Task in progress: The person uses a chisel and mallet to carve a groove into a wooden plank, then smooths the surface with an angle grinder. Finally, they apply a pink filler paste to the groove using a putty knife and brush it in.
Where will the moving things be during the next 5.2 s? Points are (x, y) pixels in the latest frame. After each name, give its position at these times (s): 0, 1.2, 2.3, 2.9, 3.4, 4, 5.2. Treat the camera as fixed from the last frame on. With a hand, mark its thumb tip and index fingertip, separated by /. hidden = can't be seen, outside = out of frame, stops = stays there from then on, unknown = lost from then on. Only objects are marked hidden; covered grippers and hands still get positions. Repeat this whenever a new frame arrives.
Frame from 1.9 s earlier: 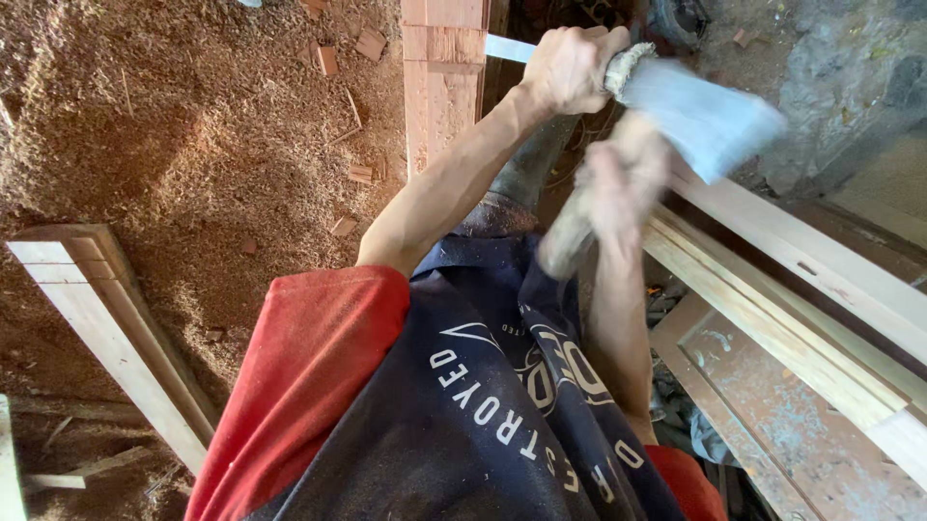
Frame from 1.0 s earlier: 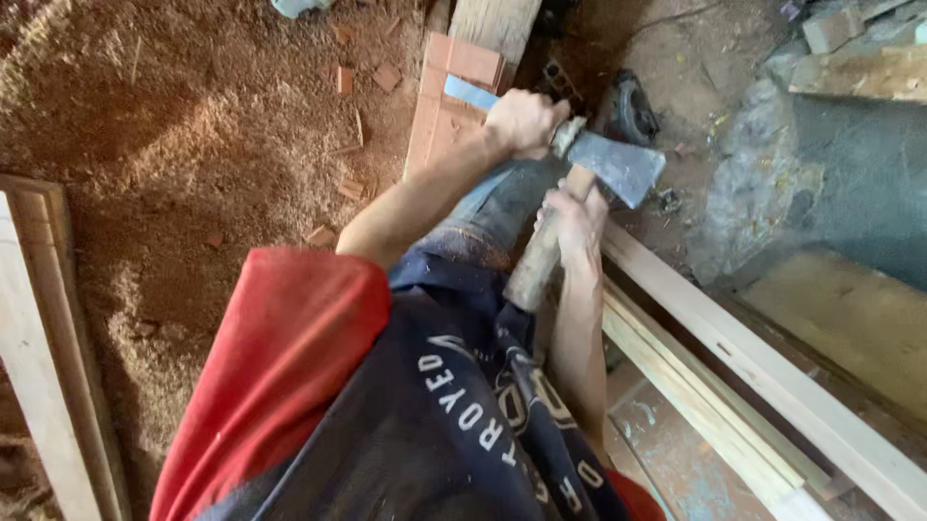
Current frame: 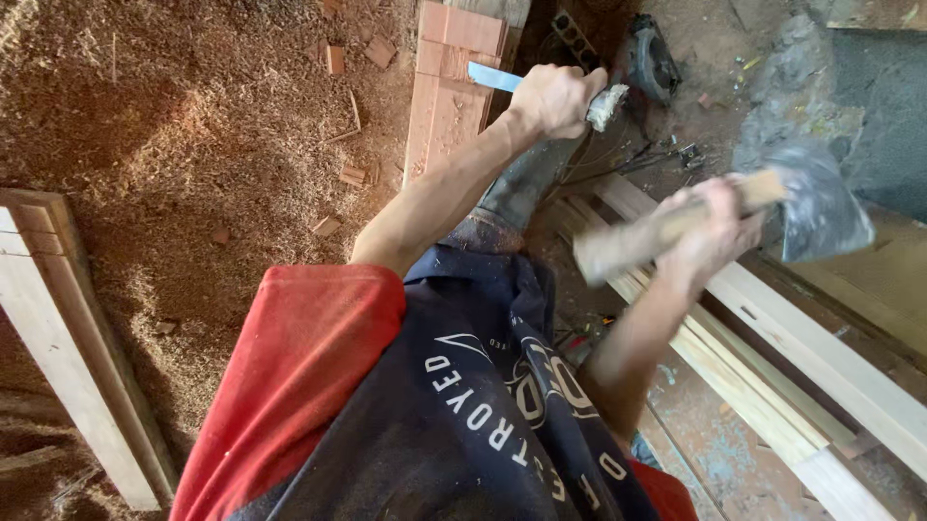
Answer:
steel chisel with frayed handle: (546, 91) (399, 141) (491, 39) (487, 102) (422, 21) (476, 47) (554, 113)
hatchet with wooden handle: (739, 210) (556, 209) (597, 220) (696, 265) (589, 194) (691, 235) (650, 268)
left hand: (574, 112)/(583, 88) (459, 122)/(438, 92) (549, 67)/(530, 48) (526, 125)/(513, 105) (474, 33)/(467, 32) (511, 84)/(503, 44) (584, 140)/(597, 116)
right hand: (701, 177)/(708, 175) (539, 210)/(538, 195) (576, 218)/(580, 204) (611, 267)/(625, 257) (560, 200)/(571, 185) (617, 224)/(648, 199) (628, 250)/(637, 240)

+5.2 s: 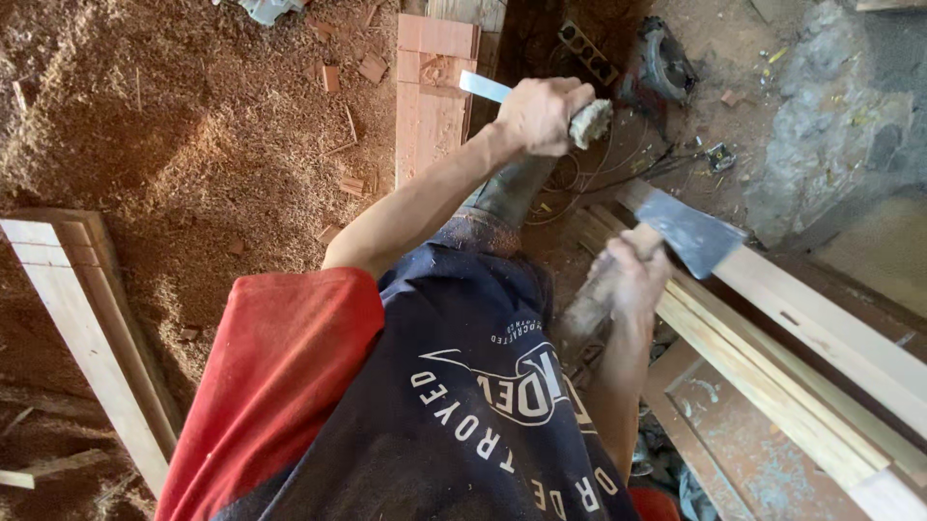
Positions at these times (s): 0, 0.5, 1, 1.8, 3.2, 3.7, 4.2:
steel chisel with frayed handle: (533, 106) (430, 82) (518, 107) (553, 253) (288, 179) stops
hatchet with wooden handle: (645, 258) (516, 197) (668, 203) (584, 240) (298, 212) stops
reddish grooved wooden plank: (430, 123) (430, 123) (430, 123) (430, 123) (433, 315) (457, 307) (465, 303)
left hand: (567, 130)/(577, 105) (489, 85)/(482, 73) (550, 134)/(561, 107) (560, 260)/(567, 234) (478, 210)/(451, 238) (479, 242)/(475, 229) (504, 248)/(520, 267)
right hand: (617, 238)/(627, 229) (509, 179)/(514, 169) (642, 179)/(647, 168) (586, 220)/(567, 211) (406, 82)/(396, 46) (492, 71)/(490, 33) (575, 94)/(583, 102)

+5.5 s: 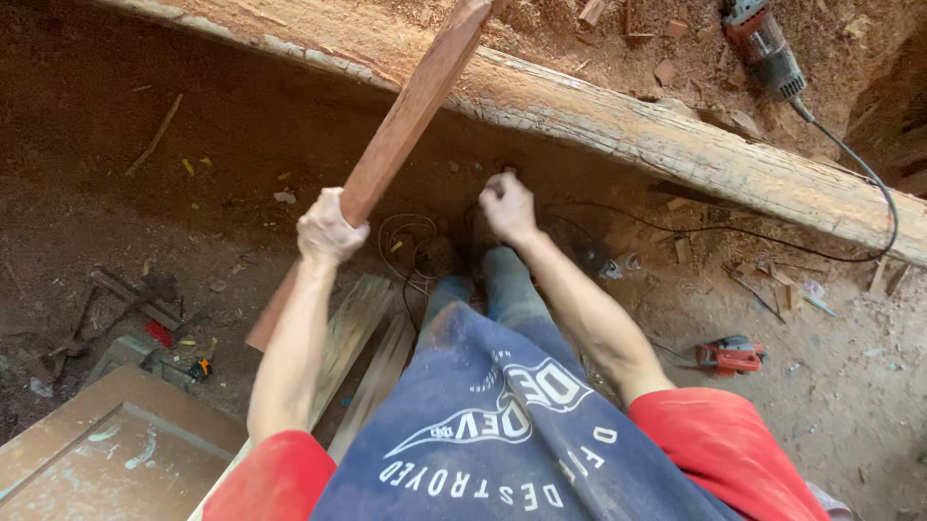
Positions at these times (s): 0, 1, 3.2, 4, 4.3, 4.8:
reddish grooved wooden plank: (388, 152) (491, 70) (453, 44) (308, 18) (327, 28) (327, 28)
red and grey angle grinder: (759, 39) (759, 39) outside (675, 246) (646, 161) (595, 123)
left hand: (361, 218)/(341, 192) (372, 90)/(336, 33) (590, 131)/(652, 64) (477, 114)/(536, 45) (539, 236)/(574, 183) (558, 226)/(546, 164)
right hand: (488, 192)/(492, 183) (626, 96)/(620, 78) (914, 105)/outside (662, 249)/(672, 212) (674, 160)/(639, 145) (611, 117)/(589, 113)

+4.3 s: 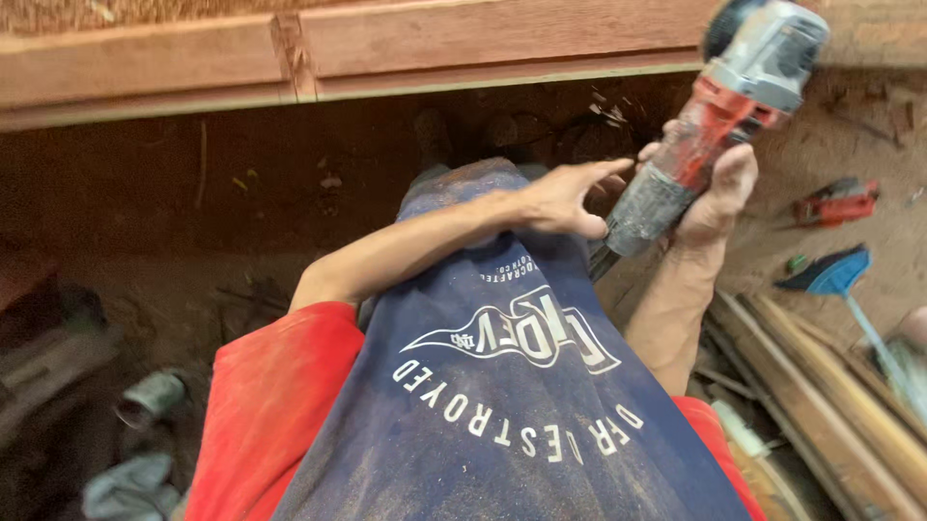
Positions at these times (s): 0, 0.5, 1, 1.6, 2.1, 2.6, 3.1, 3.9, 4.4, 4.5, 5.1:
red and grey angle grinder: (710, 130) (621, 121) (432, 129) (449, 89) (689, 58) (432, 17) (261, 24) (344, 41) (243, 33) (284, 36) (627, 25)
left hand: (600, 232)/(626, 154) (618, 211)/(590, 140) (503, 236)/(487, 184) (277, 40)/(242, 4) (274, 31)/(266, 9) (277, 34)/outside (384, 103)/(380, 44) (447, 91)/(453, 42) (377, 88)/(380, 44) (408, 92)/(414, 48) (692, 89)/(695, 54)
right hand: (747, 154)/(699, 116) (660, 105)/(631, 86) (443, 130)/(486, 103) (433, 107)/(475, 68) (662, 71)/(676, 69) (454, 60)/(494, 30) (363, 82)/(385, 54) (425, 85)/(445, 58) (359, 88)/(384, 56) (389, 91)/(414, 59) (631, 82)/(653, 56)

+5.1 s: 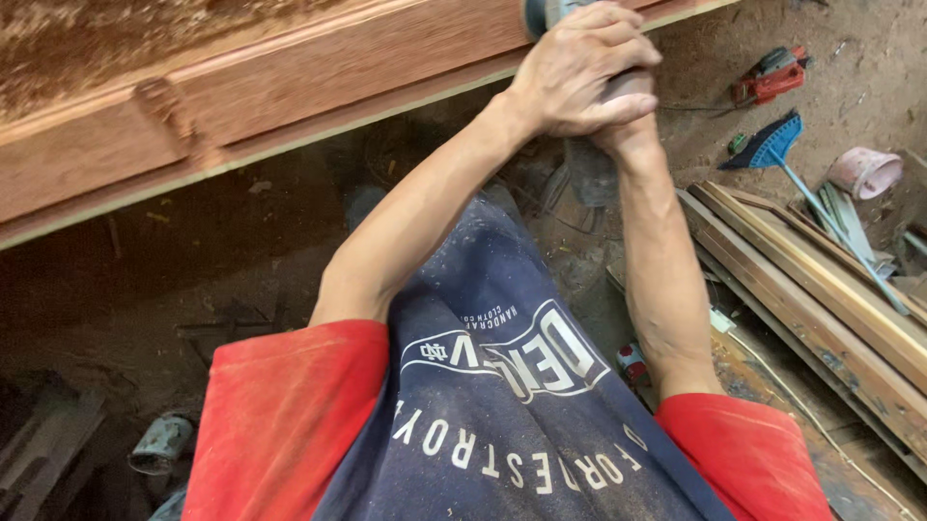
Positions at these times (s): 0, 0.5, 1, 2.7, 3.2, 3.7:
red and grey angle grinder: (579, 80) (703, 70) (428, 77) (336, 146) (273, 175) (373, 153)
left hand: (650, 104)/(646, 57) (788, 51)/(780, 11) (482, 103)/(485, 47) unknown
right hand: (576, 73)/(594, 37) (718, 25)/(690, 13) (451, 111)/(457, 76) (311, 168)/(342, 117) (260, 200)/(282, 145) (352, 174)/(382, 125)

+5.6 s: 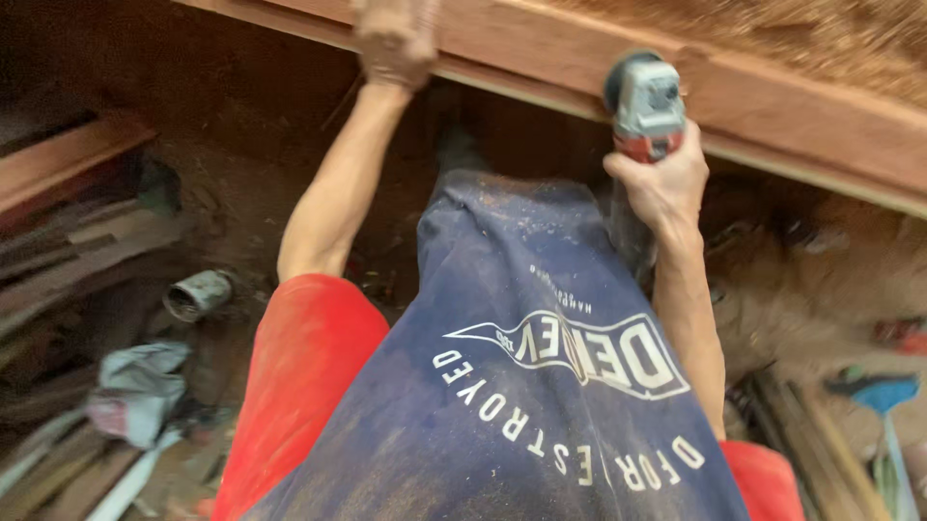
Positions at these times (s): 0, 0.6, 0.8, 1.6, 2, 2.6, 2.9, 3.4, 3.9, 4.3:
red and grey angle grinder: (646, 148) (530, 102) (583, 113) (363, 24) outside (417, 56) (514, 83) (461, 60) outside outside
left hand: (433, 1)/(418, 3) outside outside outside outside (437, 51)/(448, 49) (552, 84)/(554, 79) (488, 48)/(495, 42) outside outside
right hand: (612, 156)/(659, 123) (503, 111)/(555, 81) (552, 115)/(602, 93) (332, 38)/(381, 5) outside (426, 76)/(449, 79) (518, 89)/(537, 75) (464, 65)/(489, 53) outside (257, 1)/(288, 7)

